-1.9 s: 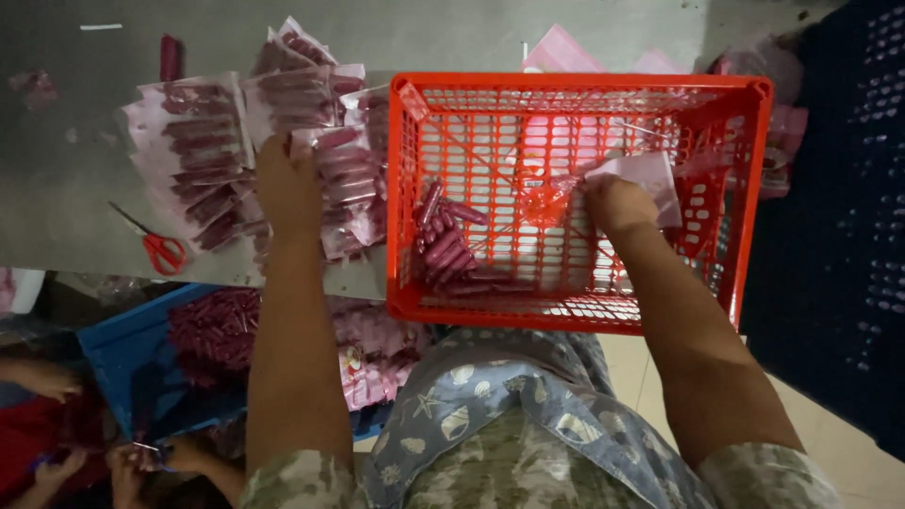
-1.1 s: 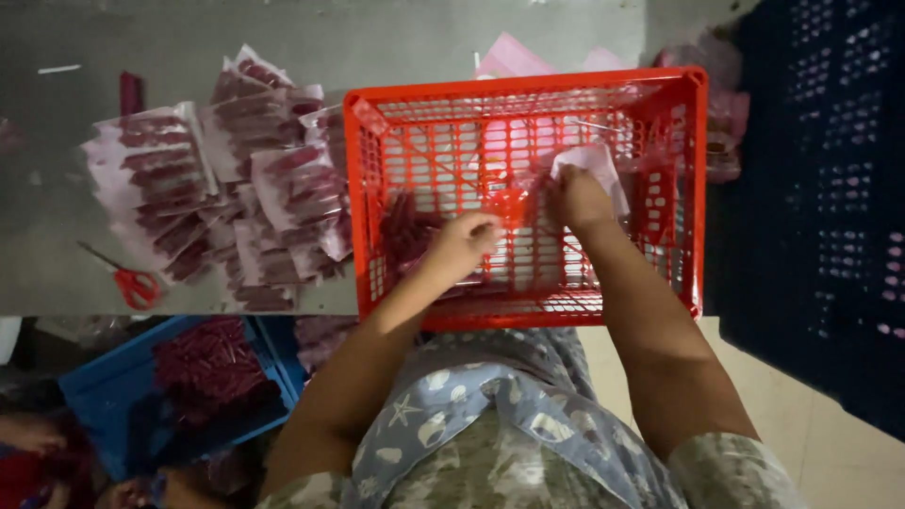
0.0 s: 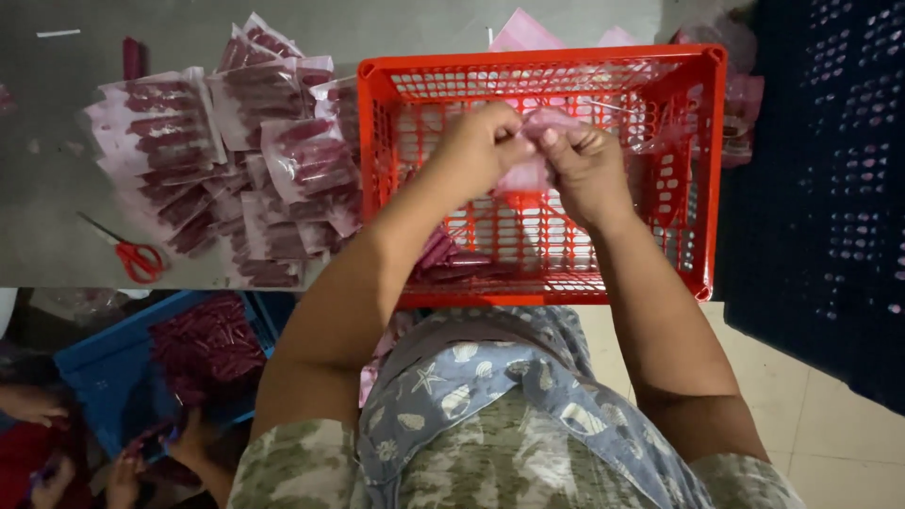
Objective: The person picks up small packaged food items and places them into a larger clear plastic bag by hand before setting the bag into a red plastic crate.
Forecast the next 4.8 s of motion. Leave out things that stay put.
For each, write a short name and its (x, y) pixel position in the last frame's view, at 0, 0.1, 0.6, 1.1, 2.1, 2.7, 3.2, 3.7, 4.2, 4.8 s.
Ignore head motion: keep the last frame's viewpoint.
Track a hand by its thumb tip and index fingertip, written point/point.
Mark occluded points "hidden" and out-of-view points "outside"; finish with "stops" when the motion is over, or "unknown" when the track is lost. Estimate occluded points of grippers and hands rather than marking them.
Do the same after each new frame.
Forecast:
pink and clear sausage pouch: (534, 153) (527, 139) (546, 182) (560, 186) (578, 184) (562, 181) (529, 186) (535, 189) (527, 207) (530, 197)
handful of red sausages: (433, 247) (433, 247) (422, 208) (438, 212) (422, 204) (441, 177) (490, 190) (482, 203) (468, 193) (490, 225)
left hand: (531, 159)/(525, 142) (510, 136)/(510, 125) (441, 232)/(437, 207) (450, 195)/(459, 179) (431, 181)/(424, 165) (456, 191)/(444, 163) (512, 184)/(520, 179) (497, 215)/(507, 208) (505, 203)/(510, 190) (518, 258)/(527, 231)
right hand: (531, 121)/(528, 126) (546, 136)/(544, 132) (571, 165)/(569, 164) (591, 175)/(587, 170) (601, 174)/(595, 168) (579, 162)/(578, 152) (532, 183)/(523, 168) (509, 179)/(505, 177) (507, 173)/(505, 185) (526, 164)/(522, 180)

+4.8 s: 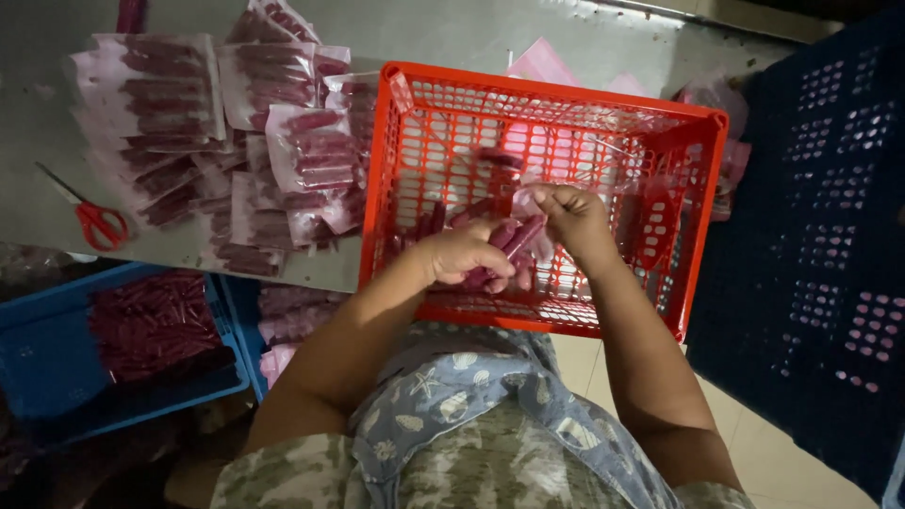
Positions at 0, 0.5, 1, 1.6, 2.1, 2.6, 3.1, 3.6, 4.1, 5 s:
pink and clear sausage pouch: (533, 219) (530, 216) (550, 207) (527, 209) (524, 212) (555, 201) (579, 204) (551, 197) (527, 187) (517, 179)
handful of red sausages: (509, 246) (515, 244) (511, 239) (501, 234) (514, 213) (554, 205) (576, 212) hidden hidden hidden
small red sausage: hidden hidden hidden hidden hidden (482, 216) (494, 190) (529, 205) hidden hidden
left hand: (519, 279)/(530, 253) (501, 279)/(528, 231) (516, 257)/(517, 240) (514, 238)/(515, 237) (514, 244)/(517, 203) (481, 206)/(484, 180) (486, 212)/(482, 192) (533, 234)/(525, 175) (521, 189)/(515, 184) (498, 193)/(509, 145)
right hand: (534, 187)/(528, 201) (515, 207)/(518, 214) (541, 193)/(540, 188) (519, 200)/(519, 203) (534, 179)/(526, 197) (579, 184)/(570, 181) (598, 196)/(588, 199) (562, 172)/(553, 190) (522, 176)/(511, 180) (517, 193)/(525, 167)

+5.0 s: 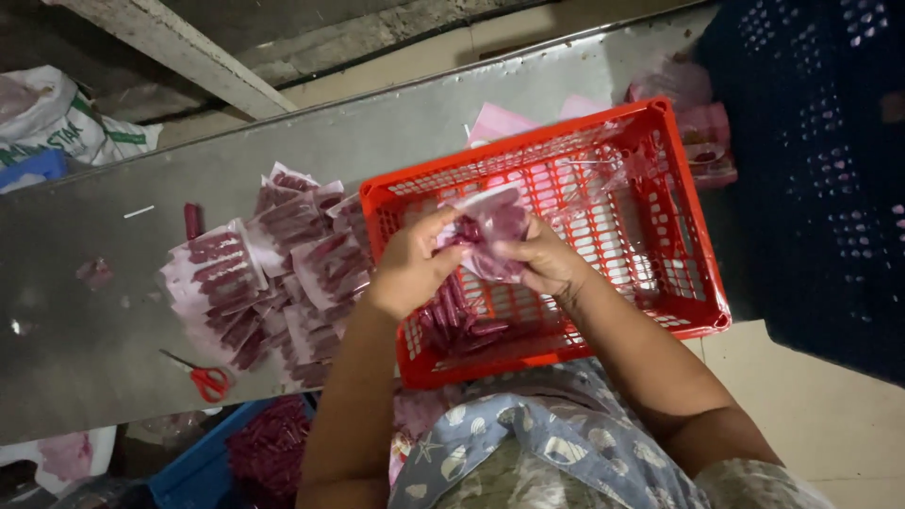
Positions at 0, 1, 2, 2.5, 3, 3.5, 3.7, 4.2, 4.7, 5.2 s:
pink and clear sausage pouch: (488, 235) (481, 235) (459, 272) (318, 246) (347, 259) (336, 255) stops
pink and clear sausage pouch: hidden hidden hidden hidden hidden (501, 125) (492, 131) (473, 124) (476, 145) (523, 233)
empty pink printed pouch: hidden hidden hidden hidden hidden (501, 125) (491, 131) (469, 124) (467, 146) (500, 246)
left hand: (470, 255)/(466, 212) (452, 268)/(445, 274) (424, 260)/(425, 261) (263, 246)/(275, 258) (319, 248)/(313, 246) (327, 252)/(326, 264) (347, 283)/(332, 273) (365, 252)/(356, 248) (446, 171)/(415, 150) (468, 237)/(480, 235)
right hand: (486, 249)/(486, 224) (483, 214)/(486, 212) (472, 249)/(428, 251) (517, 223)/(523, 221) (589, 171)/(588, 164) (515, 110)/(512, 92) (507, 127)/(515, 115) (489, 112)/(498, 104) (495, 143)/(490, 110) (573, 153)/(513, 202)

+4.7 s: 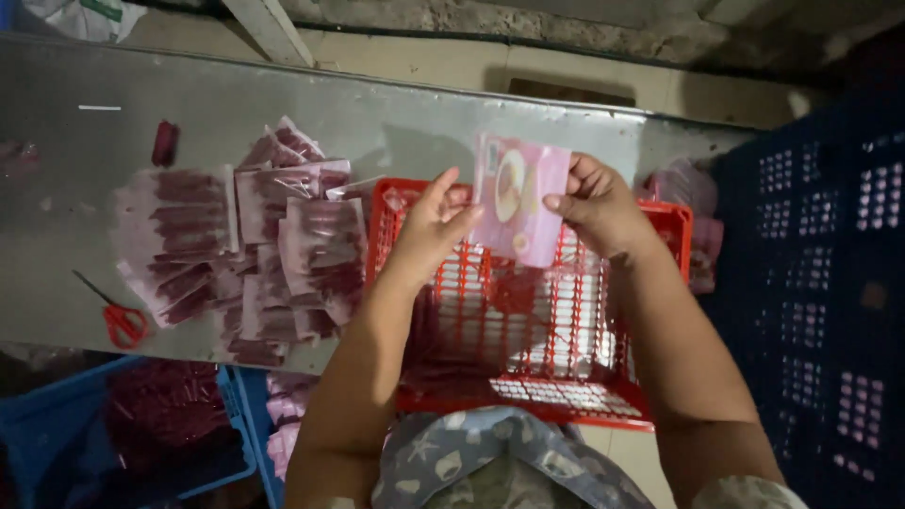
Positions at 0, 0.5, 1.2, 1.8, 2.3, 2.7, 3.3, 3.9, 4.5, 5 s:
pink and clear sausage pouch: (520, 198) (538, 299) (530, 323) (566, 319) (543, 320) (522, 304) (515, 299) (546, 311) (554, 328) (549, 323)
empty pink printed pouch: (515, 198) (515, 308) (527, 320) (483, 245) (457, 267) stops
left hand: (481, 212)/(451, 172) (482, 285)/(497, 289) (517, 330)/(511, 304) (475, 271)/(471, 243) (532, 315)/(531, 291) (517, 302)/(515, 285) (493, 277)/(495, 275) (433, 337)/(453, 312) (436, 335)/(445, 322) (416, 327)/(424, 324)
right hand: (539, 203)/(543, 167) (610, 241)/(530, 259) (520, 301)/(526, 305) (566, 303)/(568, 306) (548, 291)/(538, 298) (518, 306)/(521, 299) (525, 284)/(534, 296) (557, 302)/(563, 289) (572, 318)/(567, 304) (568, 313)/(562, 301)

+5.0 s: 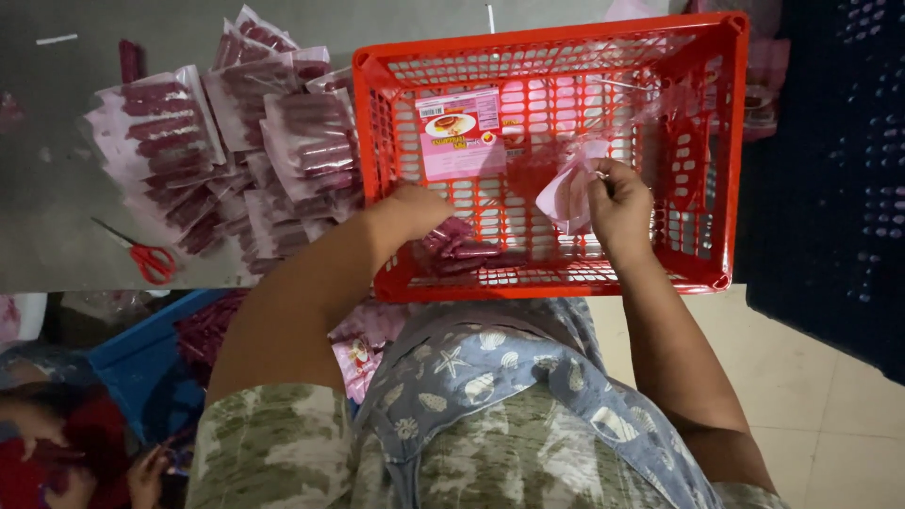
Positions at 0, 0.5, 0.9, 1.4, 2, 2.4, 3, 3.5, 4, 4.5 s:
pink and clear sausage pouch: (573, 189) (571, 184) (558, 179) (541, 160) (516, 169) (522, 159) (505, 165) (520, 175) (574, 163) (549, 179)
handful of red sausages: (438, 230) (450, 234) (482, 189) (498, 200) (499, 177) (507, 175) (523, 171) (524, 176) (575, 180) (563, 197)
small red sausage: hidden hidden hidden hidden hidden hidden hidden hidden (424, 216) (451, 178)
left hand: (432, 226)/(441, 222) (437, 257)/(469, 227) (489, 222)/(486, 171) (515, 222)/(504, 168) (510, 196)/(501, 160) (500, 187)/(523, 170) (503, 181)/(521, 110) (486, 172)/(497, 131) (436, 212)/(432, 211) (455, 194)/(459, 178)
right hand: (594, 175)/(586, 162) (587, 171)/(588, 159) (576, 168)/(571, 155) (532, 166)/(524, 150) (520, 168)/(508, 152) (515, 166)/(503, 148) (536, 180)/(520, 166) (535, 186)/(523, 158) (621, 159)/(565, 136) (604, 155)/(576, 161)

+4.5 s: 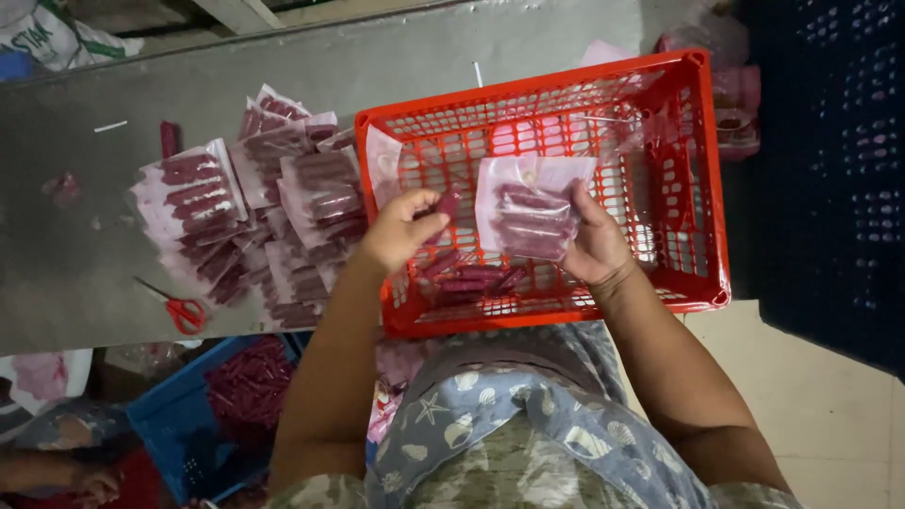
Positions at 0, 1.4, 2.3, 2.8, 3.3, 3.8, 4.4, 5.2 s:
pink and clear sausage pouch: (532, 206) (510, 215) (282, 176) (283, 168) (290, 190) stops
empty pink printed pouch: (383, 161) (383, 161) (383, 161) (362, 171) (395, 224) (502, 170) (556, 185) (575, 219)
left hand: (447, 227)/(451, 212) (516, 210)/(470, 170) (237, 159)/(230, 161) (252, 198)/(212, 181) (434, 195)/(440, 184) (488, 155)/(475, 124) (503, 229)/(497, 205) (463, 280)/(482, 262)
right hand: (575, 180)/(548, 188) (517, 203)/(516, 188) (480, 200)/(472, 191) (397, 183)/(400, 188) (475, 203)/(467, 195) (542, 162)/(545, 184) (603, 169)/(612, 164) (612, 209)/(612, 201)

